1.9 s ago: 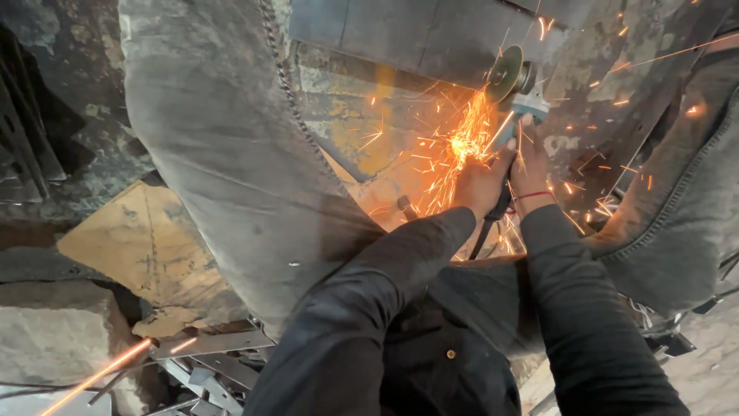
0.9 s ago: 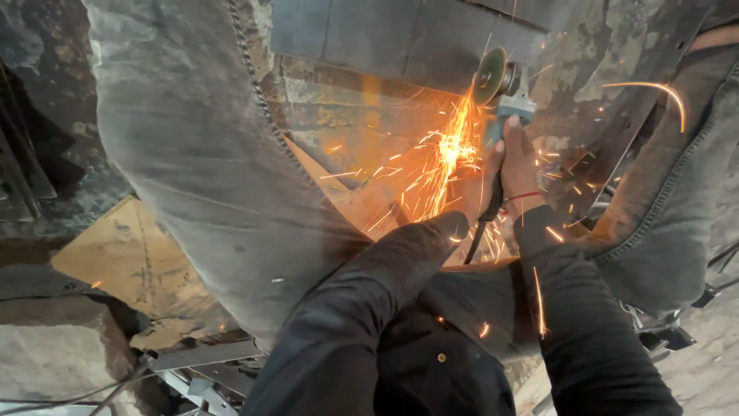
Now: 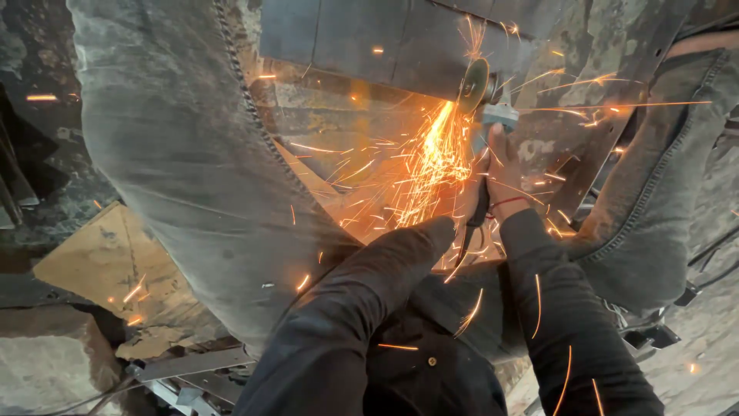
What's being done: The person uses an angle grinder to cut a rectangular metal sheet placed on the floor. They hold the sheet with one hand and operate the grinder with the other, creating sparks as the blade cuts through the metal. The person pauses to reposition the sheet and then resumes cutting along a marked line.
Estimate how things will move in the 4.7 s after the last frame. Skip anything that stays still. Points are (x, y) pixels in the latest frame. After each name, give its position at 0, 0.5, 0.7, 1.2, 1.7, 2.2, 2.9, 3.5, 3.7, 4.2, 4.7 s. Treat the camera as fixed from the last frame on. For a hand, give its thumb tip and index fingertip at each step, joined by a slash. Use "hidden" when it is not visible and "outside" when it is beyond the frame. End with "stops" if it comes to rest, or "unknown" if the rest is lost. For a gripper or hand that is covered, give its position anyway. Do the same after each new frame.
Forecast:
teal angle grinder: (488, 136) (490, 131) (489, 131) (489, 128) (488, 129) (490, 127) (493, 126) (490, 125) stops
left hand: (481, 154)/(500, 152) (486, 149)/(482, 188) (490, 144)/(480, 168) (491, 146)/(479, 173) (490, 153)/(479, 171) (492, 145)/(484, 179) (496, 143)/(467, 155) (495, 143)/(483, 167) (494, 139)/(497, 163) (492, 154)/(484, 157) (491, 139)/(482, 166)
right hand: (498, 129)/(484, 138) (502, 123)/(493, 126) (501, 122)/(489, 139) (505, 119)/(487, 128) (502, 122)/(484, 131) (504, 118)/(487, 129) (509, 120)/(492, 128) (509, 118)/(488, 130) (508, 114)/(492, 127) (504, 114)/(488, 126) (501, 115)/(493, 117)

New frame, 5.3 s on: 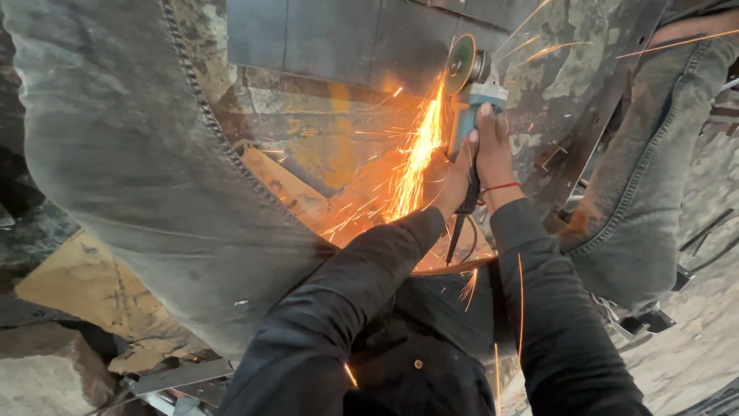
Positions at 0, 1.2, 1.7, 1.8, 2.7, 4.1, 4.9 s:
teal angle grinder: (471, 119) (471, 117) (470, 119) (469, 120) (502, 120) (560, 119) (534, 114)
grid-marked metal sheet: (367, 42) (367, 42) (367, 42) (367, 42) (367, 42) (367, 23) (362, 25)
left hand: (474, 138)/(453, 160) (474, 136)/(469, 165) (474, 138)/(470, 172) (473, 138)/(468, 167) (438, 129)/(437, 144) (282, 48)/(300, 58) (281, 51)/(304, 62)
right hand: (489, 108)/(471, 115) (488, 106)/(471, 122) (486, 108)/(477, 112) (486, 110)/(468, 121) (530, 109)/(503, 112) (607, 102)/(562, 95) (576, 96)/(539, 100)

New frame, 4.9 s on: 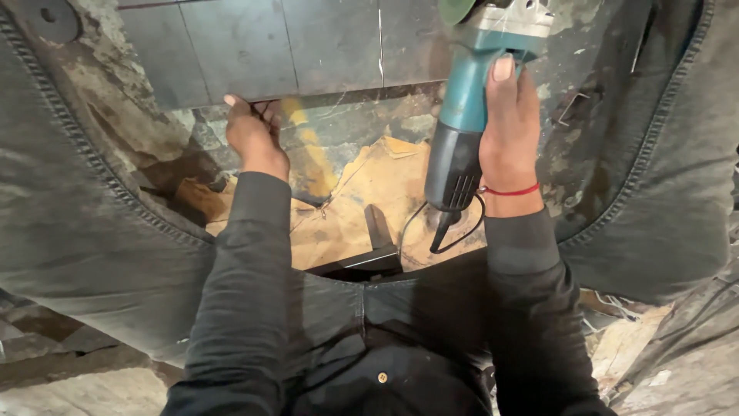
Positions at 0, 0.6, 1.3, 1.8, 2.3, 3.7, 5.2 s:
teal angle grinder: (470, 95) (461, 93) (450, 98) (427, 105) (415, 110) stops
grid-marked metal sheet: (289, 42) (280, 45) (282, 51) (271, 40) stops
left hand: (228, 94)/(253, 96) (226, 101)/(252, 95) (221, 99)/(246, 96) (344, 127)/(343, 125) (414, 135)/(414, 149) (414, 135)/(410, 158) (413, 134)/(411, 151)
right hand: (509, 61)/(480, 71) (503, 63)/(472, 64) (480, 69)/(465, 83) (443, 81)/(432, 92) (427, 90)/(420, 104) stops

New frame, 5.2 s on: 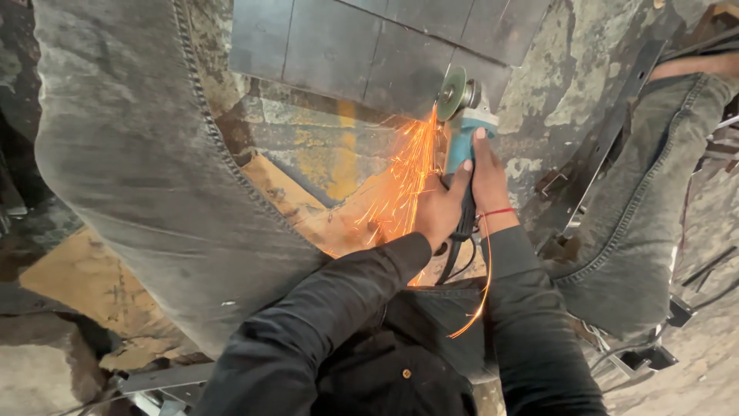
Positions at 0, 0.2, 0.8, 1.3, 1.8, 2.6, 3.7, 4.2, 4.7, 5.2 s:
teal angle grinder: (463, 146) (463, 146) (463, 141) (465, 139) (489, 144) (549, 172) (491, 140) (472, 136) stops
left hand: (468, 165)/(447, 180) (467, 164)/(450, 173) (466, 162)/(448, 183) (466, 158)/(447, 175) (491, 169)/(462, 172) (490, 219)/(480, 218) (501, 159)/(467, 177) (477, 147)/(451, 166) (485, 153)/(455, 162) (482, 156)/(446, 166)
right hand: (485, 133)/(463, 142) (482, 131)/(462, 143) (483, 129)/(465, 137) (484, 127)/(466, 136) (514, 133)/(488, 145) (591, 163)/(541, 160) (514, 131)/(488, 141) (493, 127)/(474, 139) stops

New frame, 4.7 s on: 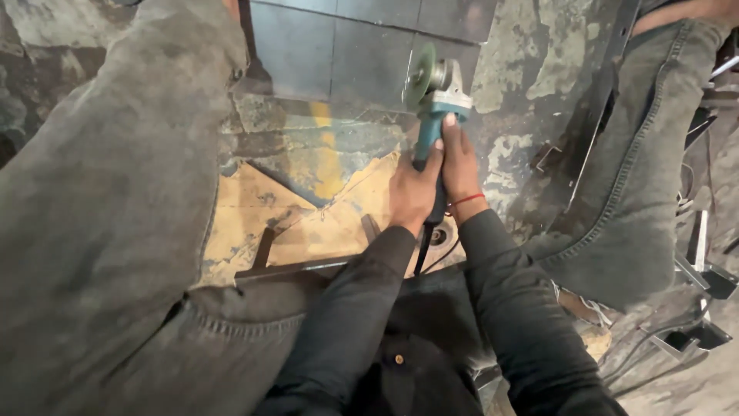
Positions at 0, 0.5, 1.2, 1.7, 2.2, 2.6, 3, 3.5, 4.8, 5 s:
teal angle grinder: (432, 131) (430, 133) (433, 132) (433, 129) (431, 127) (433, 127) (437, 130) (472, 133) (440, 148) (431, 156)
left hand: (439, 147)/(420, 159) (438, 150)/(413, 165) (439, 147)/(421, 165) (437, 144)/(421, 165) (434, 144)/(413, 158) (436, 144)/(420, 160) (440, 145)/(423, 158) (481, 161)/(447, 174) (440, 204)/(408, 177) (422, 202)/(402, 172)
right hand: (451, 122)/(436, 137) (450, 121)/(434, 134) (449, 115)/(434, 129) (449, 114)/(435, 128) (446, 114)/(433, 129) (447, 113)/(433, 127) (452, 115)/(437, 127) (499, 128)/(473, 132) (460, 202)/(469, 194) (483, 224)/(481, 218)

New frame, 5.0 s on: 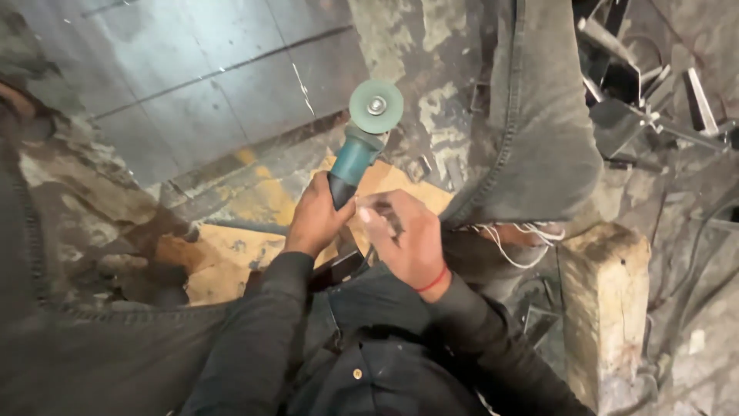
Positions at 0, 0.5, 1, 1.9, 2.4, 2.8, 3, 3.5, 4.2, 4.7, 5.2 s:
teal angle grinder: (356, 155) (380, 185) (382, 185) (376, 177) (370, 201) (374, 205) stops
metal hammer-like tool: hidden hidden hidden hidden hidden hidden outside (409, 42) (412, 67) (420, 71) (434, 73)
left hand: (356, 201)/(329, 181) (351, 217)/(345, 189) (354, 202)/(351, 182) (359, 168)/(355, 156) (354, 177)/(346, 172) (345, 154)/(339, 158) (340, 158)/(338, 163) (327, 150)/(334, 154) (301, 150)/(316, 146) (295, 167)/(315, 175) (275, 163)/(289, 164)
right hand: (366, 210)/(371, 203) (358, 215)/(364, 204) (355, 199)/(361, 187) unknown

